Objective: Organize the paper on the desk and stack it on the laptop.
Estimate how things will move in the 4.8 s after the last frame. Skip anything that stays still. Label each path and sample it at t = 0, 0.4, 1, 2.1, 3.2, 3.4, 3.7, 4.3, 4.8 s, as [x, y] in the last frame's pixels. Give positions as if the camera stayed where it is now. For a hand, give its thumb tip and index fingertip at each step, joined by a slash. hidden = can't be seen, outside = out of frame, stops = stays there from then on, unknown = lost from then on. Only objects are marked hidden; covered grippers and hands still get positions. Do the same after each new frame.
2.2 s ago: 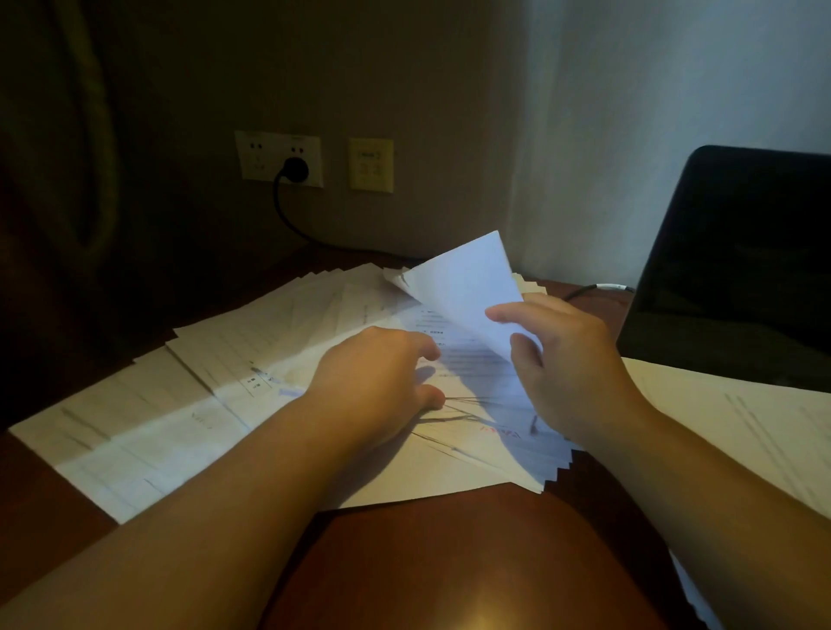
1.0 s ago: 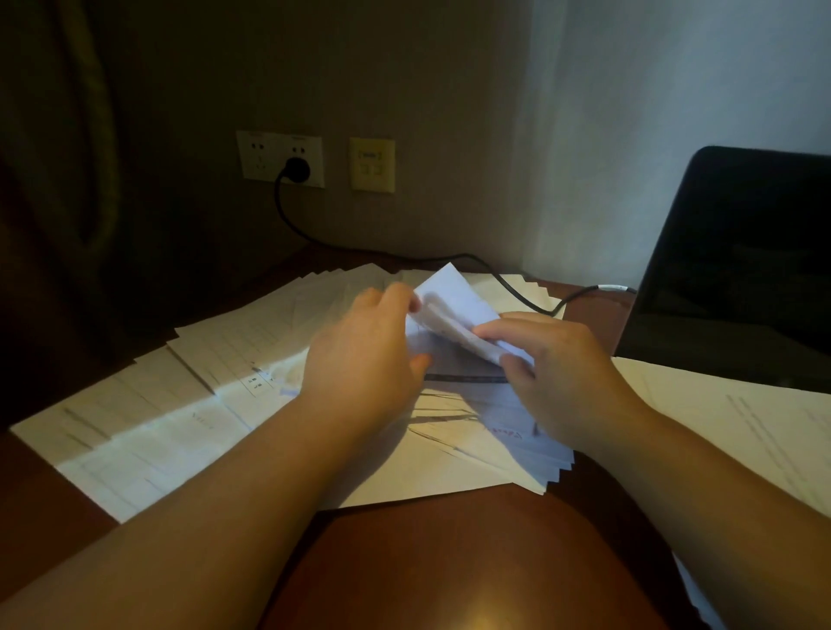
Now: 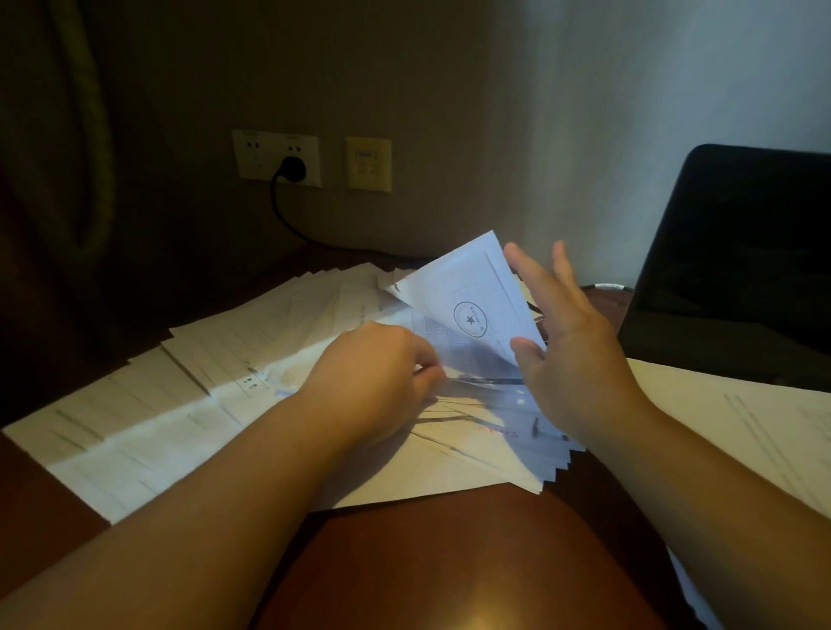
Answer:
thin sheaf of white papers: [467, 296] [463, 329] [430, 312] [438, 256] [457, 211] [464, 220] [464, 199] [515, 218] outside
left hand: [439, 361]/[445, 370] [444, 325]/[437, 317] [366, 258]/[407, 286] [382, 277]/[390, 221] [397, 281]/[352, 237] [403, 279]/[356, 231] [402, 259]/[368, 204] [440, 255]/[406, 193] [588, 371]/[552, 323]
right hand: [506, 337]/[503, 246] [463, 374]/[445, 360] [466, 351]/[438, 346] [532, 283]/[545, 261] [534, 295]/[532, 281] [548, 279]/[551, 252] [579, 255]/[572, 222] [636, 287]/[623, 254] outside

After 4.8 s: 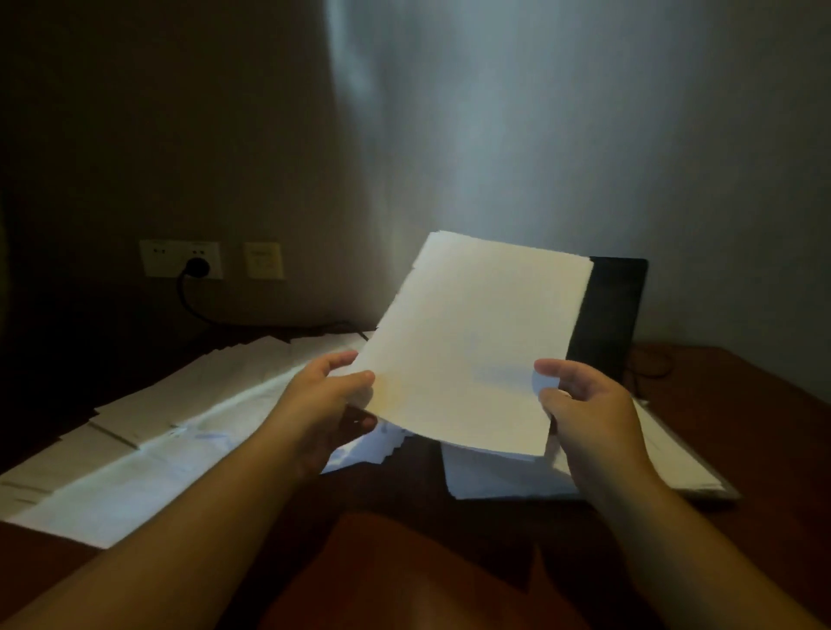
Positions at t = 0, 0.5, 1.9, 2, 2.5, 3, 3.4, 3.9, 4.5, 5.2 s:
thin sheaf of white papers: [474, 344] [605, 407] [558, 433] [552, 431] [527, 400] [545, 350] [556, 377] [553, 397] [573, 368] [570, 370]
thick stack of white papers: [571, 461] [571, 461] [522, 463] [520, 462] [507, 415] [517, 342] [520, 362] [525, 361] [545, 363] [547, 366]
left hand: [377, 377]/[365, 356] [463, 411]/[443, 380] [465, 417]/[457, 419] [471, 424]/[459, 421] [429, 437]/[436, 396] [450, 370]/[427, 325] [457, 374]/[427, 341] [464, 351]/[445, 344] [481, 360]/[447, 341] [477, 366]/[438, 330]
right hand: [544, 389]/[538, 359] [623, 471]/[629, 432] [640, 452]/[653, 438] [635, 450]/[643, 438] [643, 425]/[683, 405] [664, 357]/[670, 340] [652, 387]/[668, 373] [638, 399]/[635, 408] [659, 367]/[678, 363] [662, 385]/[674, 380]

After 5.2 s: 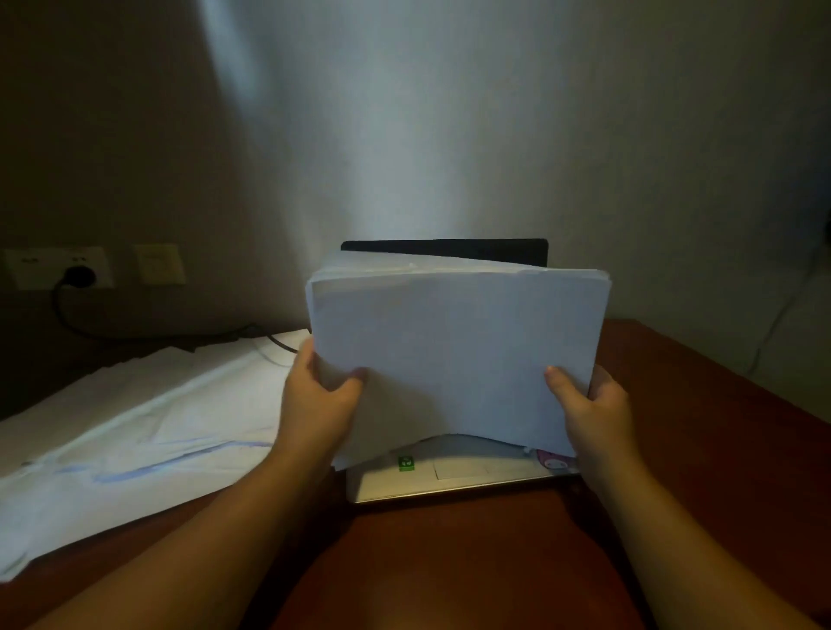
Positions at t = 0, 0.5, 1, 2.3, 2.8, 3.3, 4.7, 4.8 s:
thin sheaf of white papers: [457, 357] [456, 359] [457, 355] [468, 411] [461, 415] [459, 400] stops
thick stack of white papers: [457, 353] [456, 357] [457, 355] [469, 417] [462, 423] [474, 408] stops
left hand: [366, 361]/[326, 326] [365, 380]/[329, 347] [362, 399]/[333, 357] [387, 439]/[368, 420] [391, 445]/[373, 389] [330, 413]/[314, 385] [206, 394]/[207, 381] [208, 396]/[208, 380]
right hand: [550, 363]/[560, 358] [544, 366]/[551, 357] [545, 375]/[547, 362] [566, 411]/[576, 420] [554, 407]/[568, 385] [418, 384]/[422, 356] [238, 396]/[228, 368] [235, 400]/[227, 371]

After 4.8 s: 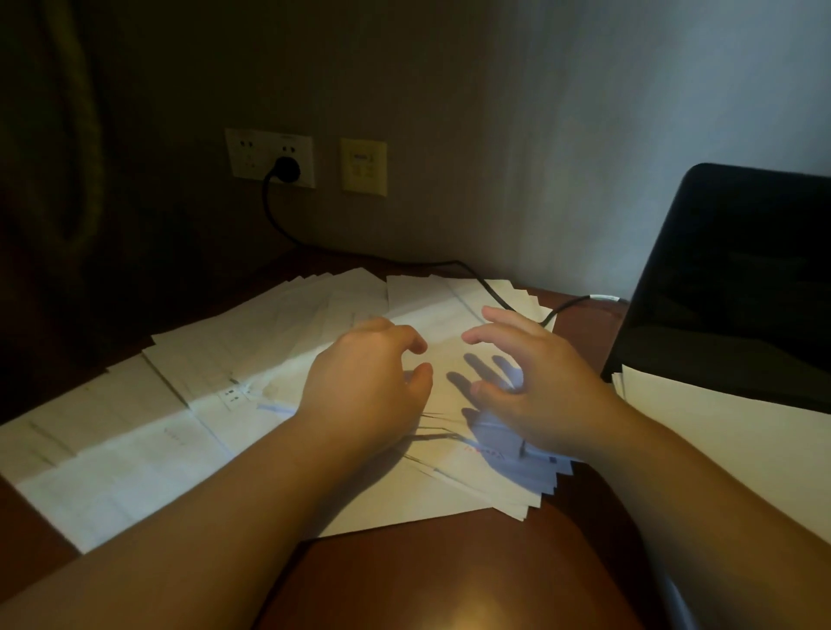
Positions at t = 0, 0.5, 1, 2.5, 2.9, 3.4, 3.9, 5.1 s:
thin sheaf of white papers: [448, 348] [448, 348] [458, 354] [456, 312] [451, 338] [459, 308] [453, 303] [456, 311]
left hand: [427, 357]/[425, 333] [463, 413]/[447, 350] [424, 356]/[432, 355] [402, 382]/[424, 370] [413, 329]/[409, 313] [435, 401]/[411, 367] [434, 398]/[435, 358] [438, 395]/[428, 330]
right hand: [464, 375]/[455, 330] [447, 416]/[443, 359] [456, 412]/[445, 384] [486, 348]/[474, 303] [461, 383]/[443, 372] [493, 344]/[492, 355] [484, 352]/[454, 316] [482, 346]/[477, 348]

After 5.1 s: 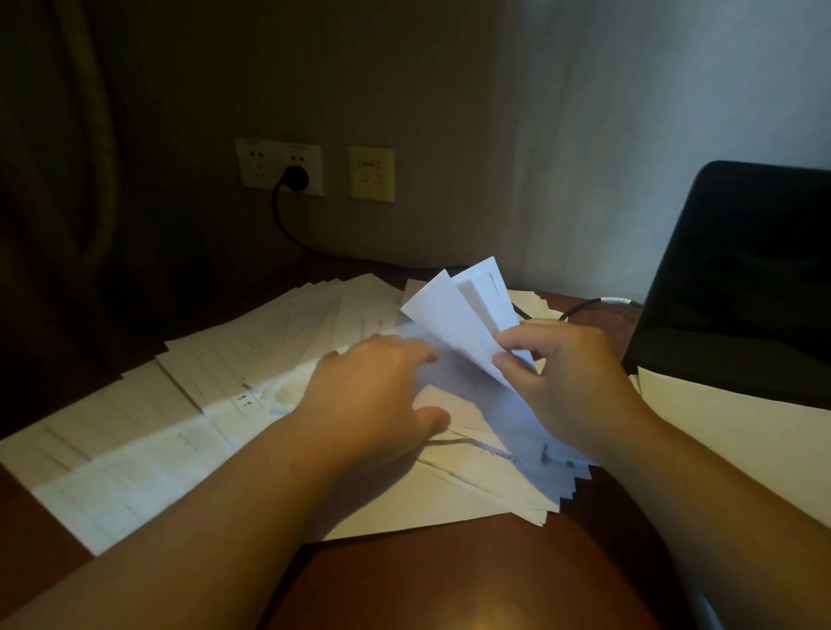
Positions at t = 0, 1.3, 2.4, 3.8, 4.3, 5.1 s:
thin sheaf of white papers: [467, 316] [459, 316] [440, 274] [485, 229] [517, 311] [587, 355]
left hand: [452, 400]/[441, 335] [398, 277]/[379, 257] [366, 294]/[379, 255] [371, 319]/[380, 270] [371, 474]/[353, 397] [539, 398]/[566, 370]
right hand: [496, 351]/[491, 353] [475, 363]/[462, 349] [535, 301]/[535, 293] [607, 349]/[592, 296] [759, 516]/[772, 455] outside

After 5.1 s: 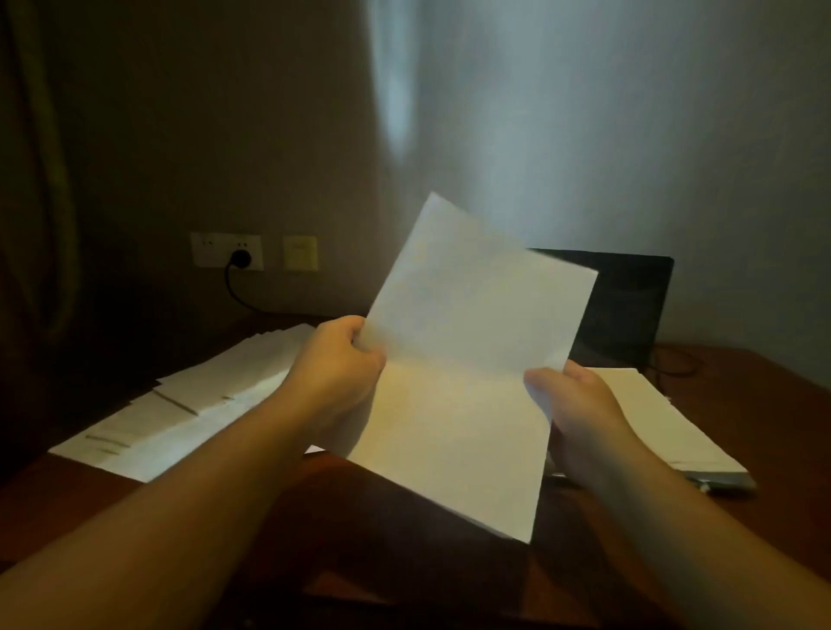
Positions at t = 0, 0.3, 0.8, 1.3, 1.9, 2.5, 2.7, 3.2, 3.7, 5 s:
thin sheaf of white papers: [461, 364] [528, 372] [607, 394] [575, 405] [578, 407] [600, 420] stops
printed white paper sheet: hidden hidden [366, 371] [366, 371] [366, 371] [366, 371] [366, 371] [366, 371] [366, 371] [376, 322]
left hand: [378, 351]/[388, 339] [417, 353]/[400, 326] [477, 413]/[472, 395] [478, 445]/[487, 408] [501, 434]/[492, 428] [454, 414]/[444, 389] [403, 393]/[394, 371] [344, 368]/[337, 348] [331, 369]/[316, 317] [345, 398]/[335, 359]
right hand: [519, 376]/[510, 368] [585, 402]/[578, 387] [641, 431]/[651, 423] [603, 423]/[612, 422] [604, 436]/[606, 429] [496, 384]/[494, 374] [447, 363]/[444, 345] [371, 368]/[363, 325] [342, 406]/[333, 335] [391, 341]/[381, 333]

